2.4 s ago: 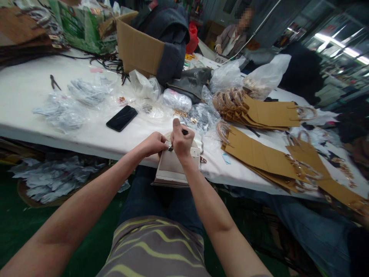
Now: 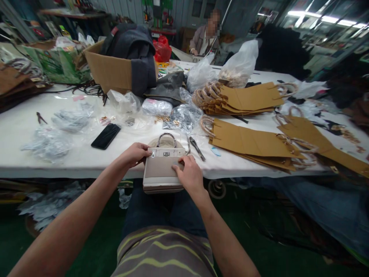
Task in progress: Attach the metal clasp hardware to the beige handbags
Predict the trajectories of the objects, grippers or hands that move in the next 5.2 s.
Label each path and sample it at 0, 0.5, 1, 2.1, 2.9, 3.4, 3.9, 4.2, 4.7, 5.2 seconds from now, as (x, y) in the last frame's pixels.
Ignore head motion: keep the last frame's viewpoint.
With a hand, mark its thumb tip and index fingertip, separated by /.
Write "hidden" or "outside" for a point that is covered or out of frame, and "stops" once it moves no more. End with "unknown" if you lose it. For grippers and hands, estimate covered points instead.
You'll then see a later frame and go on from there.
left hand: (155, 156)/(155, 156) (155, 156)/(153, 156) (154, 156)/(152, 157) (178, 163)/(179, 148) stops
right hand: (175, 166)/(178, 164) (181, 165)/(185, 164) (181, 157)/(177, 152) (178, 155)/(177, 155) (178, 153)/(177, 148) (178, 153)/(174, 150) stops

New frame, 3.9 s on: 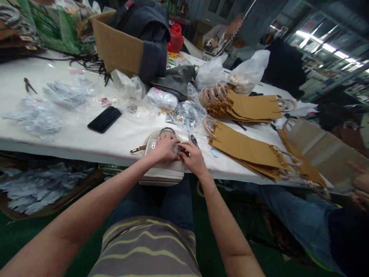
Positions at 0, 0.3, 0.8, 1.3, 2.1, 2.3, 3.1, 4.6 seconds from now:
black-handled metal pliers: (194, 141) (194, 141) (194, 141) (194, 141) (194, 141) (194, 141) (195, 140) (184, 142)
left hand: (179, 158)/(179, 143) (179, 158)/(179, 144) (179, 158)/(179, 143) (179, 158)/(180, 143) (178, 157)/(179, 143) (178, 157)/(179, 144) (179, 159)/(180, 143) (176, 149)/(180, 145)
right hand: (180, 153)/(176, 147) (181, 152)/(176, 146) (180, 151)/(176, 147) (180, 150)/(175, 146) (180, 151)/(175, 147) (180, 151)/(174, 147) (195, 137)/(195, 134) (184, 124)/(185, 143)

